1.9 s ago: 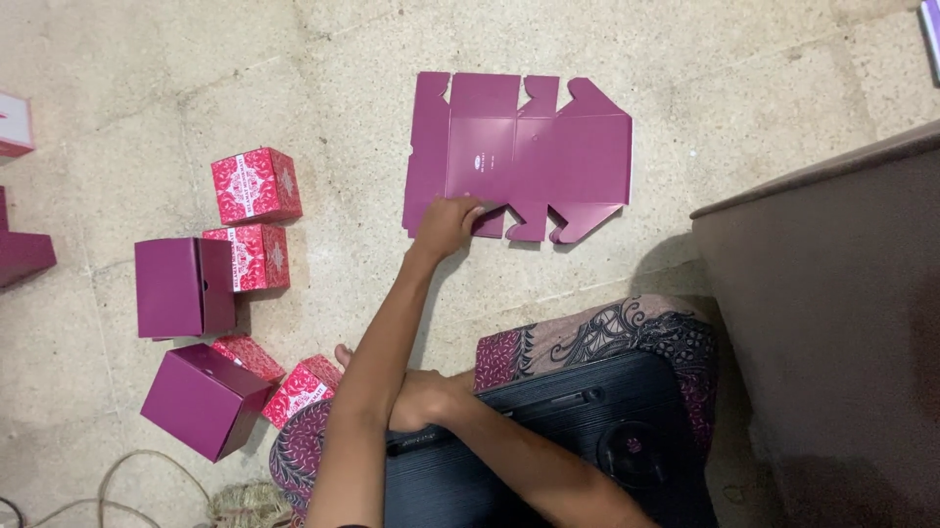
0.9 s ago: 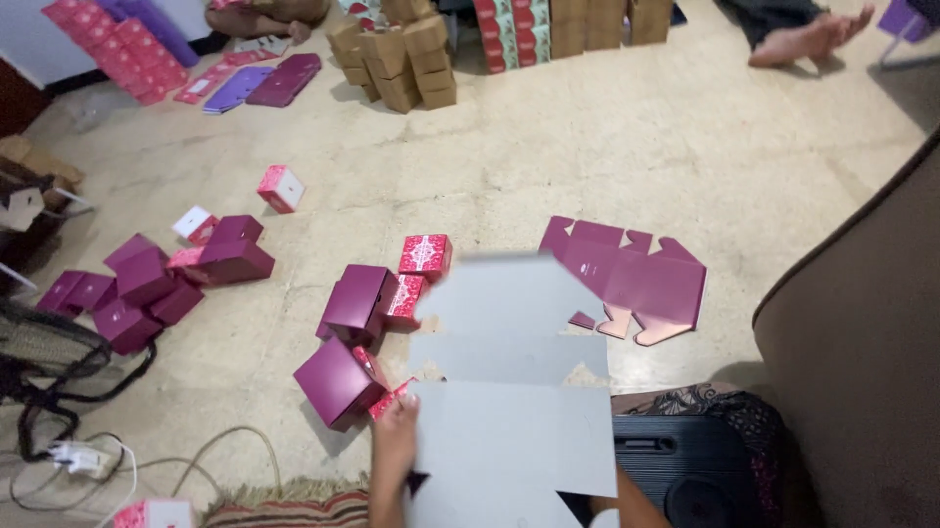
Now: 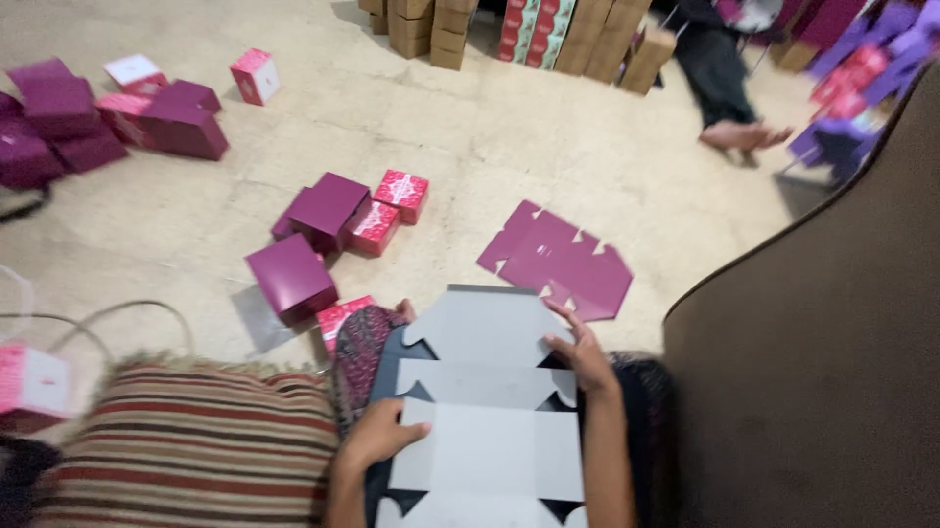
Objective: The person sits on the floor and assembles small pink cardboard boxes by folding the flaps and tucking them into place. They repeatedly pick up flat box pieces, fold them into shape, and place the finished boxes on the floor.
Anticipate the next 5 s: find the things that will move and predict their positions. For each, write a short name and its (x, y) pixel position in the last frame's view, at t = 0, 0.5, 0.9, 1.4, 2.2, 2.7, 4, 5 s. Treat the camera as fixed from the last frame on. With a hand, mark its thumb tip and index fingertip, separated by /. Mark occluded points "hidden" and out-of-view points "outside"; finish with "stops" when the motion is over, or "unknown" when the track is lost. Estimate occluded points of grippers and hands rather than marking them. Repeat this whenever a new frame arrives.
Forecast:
purple cardboard box with white inside: (488, 411) (504, 439) (508, 445) (503, 459) (495, 456) (484, 439) (496, 478) (497, 476)
left hand: (426, 426)/(414, 427) (436, 451)/(424, 438) (442, 382)/(419, 340) (442, 411)/(488, 400) (458, 455)/(485, 403) (447, 382)/(474, 370) (469, 470)/(471, 398) (431, 425)/(452, 413)
right hand: (543, 338)/(547, 304) (551, 352)/(552, 329) (563, 368)/(561, 347) (539, 448)/(532, 409) (507, 425)/(535, 373) (511, 481)/(517, 452) (453, 465)/(466, 403) (566, 455)/(560, 429)

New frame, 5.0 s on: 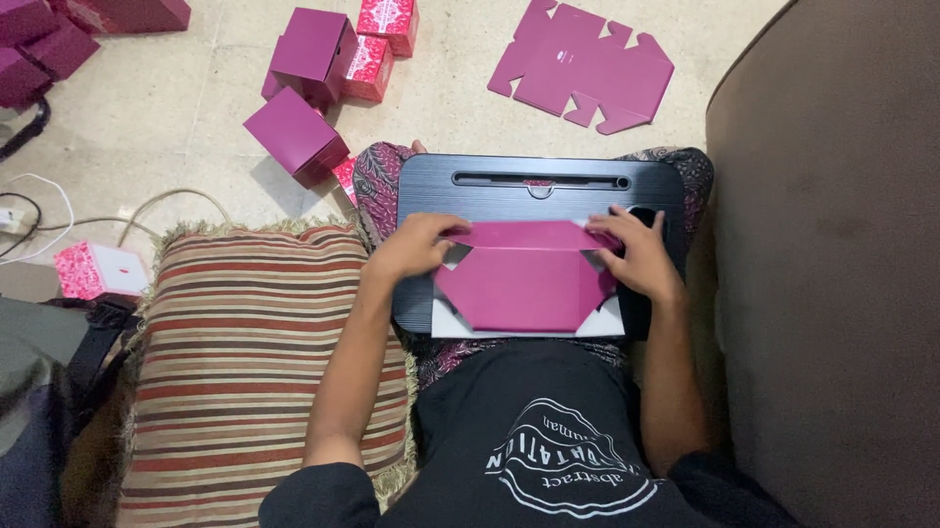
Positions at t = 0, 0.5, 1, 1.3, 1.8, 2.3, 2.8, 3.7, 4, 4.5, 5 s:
purple cardboard box with white inside: (526, 279) (506, 245) (506, 229) (495, 228) (472, 189) (460, 194) (457, 189) (456, 227) (455, 239) (443, 258) (442, 256)
left hand: (453, 241)/(472, 228) (414, 200)/(409, 178) (523, 350)/(552, 264) (494, 342)/(540, 280) (506, 267)/(508, 235) (499, 271)/(490, 205) (477, 291)/(494, 216) (556, 303)/(546, 257) (547, 314)/(548, 264) (525, 259)/(520, 213) (509, 267)/(520, 220)
right hand: (594, 252)/(586, 229) (599, 183)/(600, 173) (597, 215)/(599, 193) (592, 219)/(591, 198) (570, 219)/(569, 211) (491, 266)/(509, 225) (525, 246)/(525, 211) (552, 221)/(564, 209) (566, 215)/(559, 198) (543, 223)/(523, 211) (515, 244)/(534, 210)

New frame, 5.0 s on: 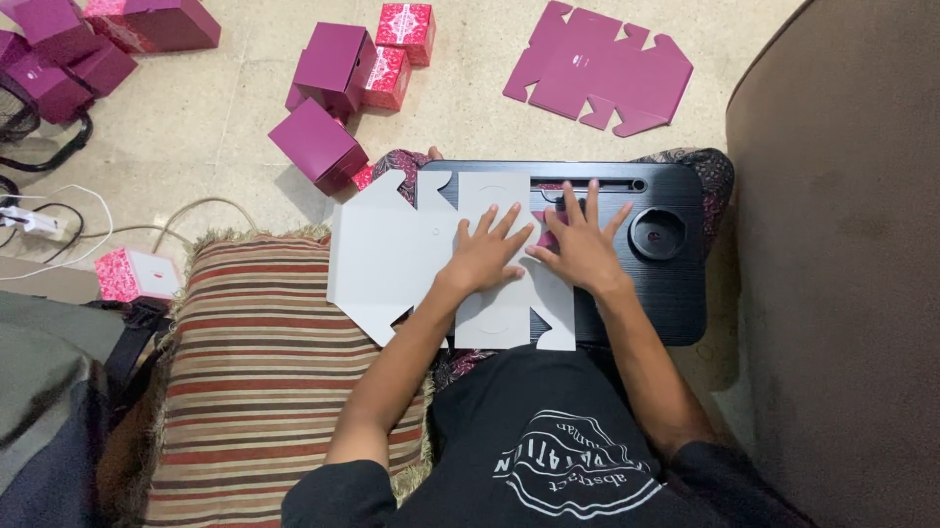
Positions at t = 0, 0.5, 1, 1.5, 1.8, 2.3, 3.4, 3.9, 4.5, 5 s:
purple cardboard box with white inside: (455, 261) (458, 268) (471, 280) (468, 281) (468, 277) (493, 268) (492, 262) (518, 263) (518, 262) (538, 253)
left hand: (521, 271)/(532, 225) (491, 244)/(498, 172) (488, 262)/(493, 229) (454, 251)/(474, 220) (449, 229)/(441, 170) (464, 254)/(466, 224) (418, 223)/(408, 181) (419, 249)/(431, 235) (431, 340)/(433, 247) (455, 299)/(452, 242)
right hand: (527, 248)/(546, 214) (498, 265)/(514, 218) (517, 243)/(535, 204) (472, 263)/(477, 222) (479, 270)/(477, 226) (499, 260)/(502, 212) (430, 261)/(439, 216) (457, 254)/(461, 208) (449, 258)/(429, 217) (470, 249)/(451, 214)

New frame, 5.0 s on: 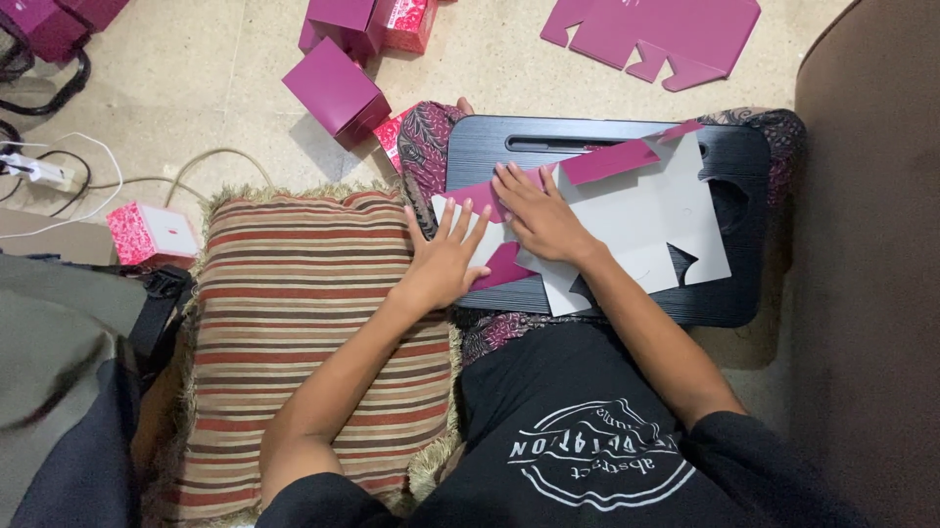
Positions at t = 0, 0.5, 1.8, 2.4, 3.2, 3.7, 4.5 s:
purple cardboard box with white inside: (585, 227) (584, 236) (559, 225) (562, 224) (536, 215) (535, 224) (514, 253)
left hand: (491, 274)/(491, 212) (475, 288)/(490, 208) (523, 321)/(537, 257) (529, 318)/(532, 253) (527, 275)/(508, 248) (560, 305)/(573, 274) (549, 353)/(553, 300)
right hand: (509, 220)/(490, 181) (503, 289)/(493, 189) (529, 255)/(531, 212) (558, 269)/(556, 211) (581, 281)/(574, 252) (594, 244)/(595, 204) (564, 258)/(547, 226)

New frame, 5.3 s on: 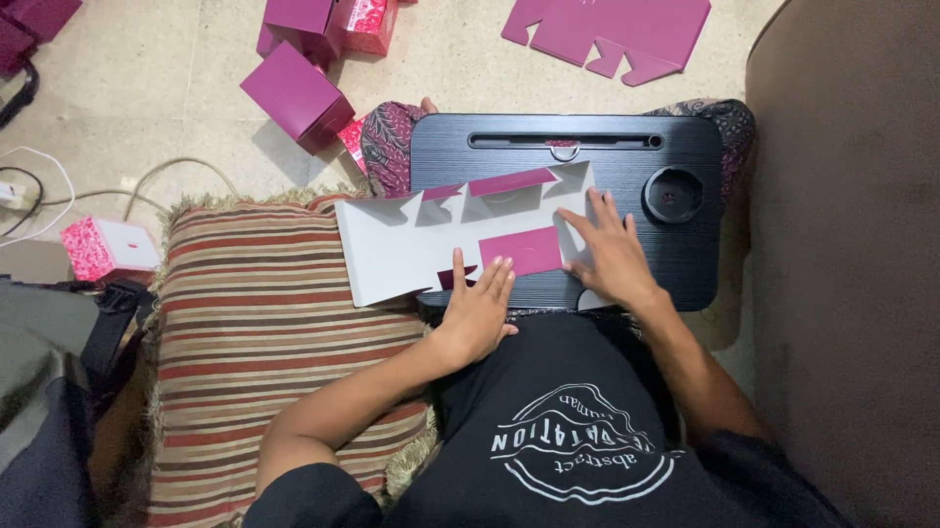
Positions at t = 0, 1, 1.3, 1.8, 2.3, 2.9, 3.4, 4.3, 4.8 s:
purple cardboard box with white inside: (473, 239) (471, 234) (468, 240) (463, 240) (463, 239) (462, 230) (473, 252) (573, 217) (549, 212)
left hand: (518, 330)/(512, 277) (516, 327)/(511, 272) (516, 327)/(512, 270) (516, 324)/(512, 269) (518, 321)/(513, 268) (510, 253)/(506, 251) (516, 277)/(510, 271) (525, 233)/(495, 177) (520, 211)/(493, 164)
right hand: (564, 269)/(556, 212) (568, 250)/(598, 218) (576, 239)/(599, 218) (575, 227)/(599, 213) (590, 208)/(600, 203) (556, 232)/(577, 229) (537, 238)/(552, 229) (641, 239)/(631, 231) (622, 238)/(632, 222)

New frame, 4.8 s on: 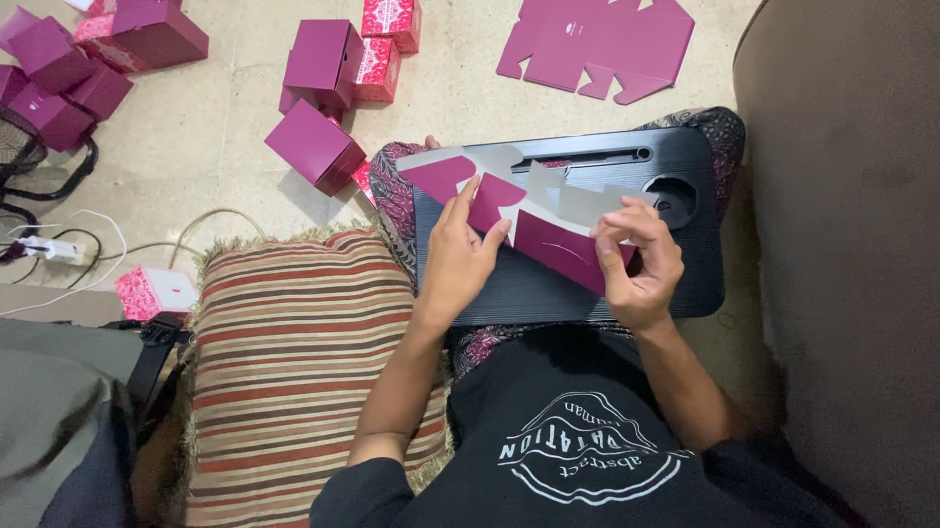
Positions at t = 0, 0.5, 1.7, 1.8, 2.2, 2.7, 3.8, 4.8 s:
purple cardboard box with white inside: (529, 217) (522, 215) (493, 200) (494, 203) (490, 214) (513, 189) (527, 179) (516, 194)
left hand: (503, 219)/(476, 179) (529, 237)/(510, 194) (444, 197)/(446, 204) (441, 202)/(441, 196) (442, 210)/(446, 200) (432, 200)/(453, 175) (523, 248)/(534, 231) (505, 264)/(511, 242)
right hand: (596, 234)/(604, 218) (585, 238)/(592, 224) (535, 256)/(531, 253) (539, 252)/(535, 247) (520, 279)/(507, 262) (544, 251)/(539, 221) (554, 225)/(554, 221) (546, 239)/(547, 237)

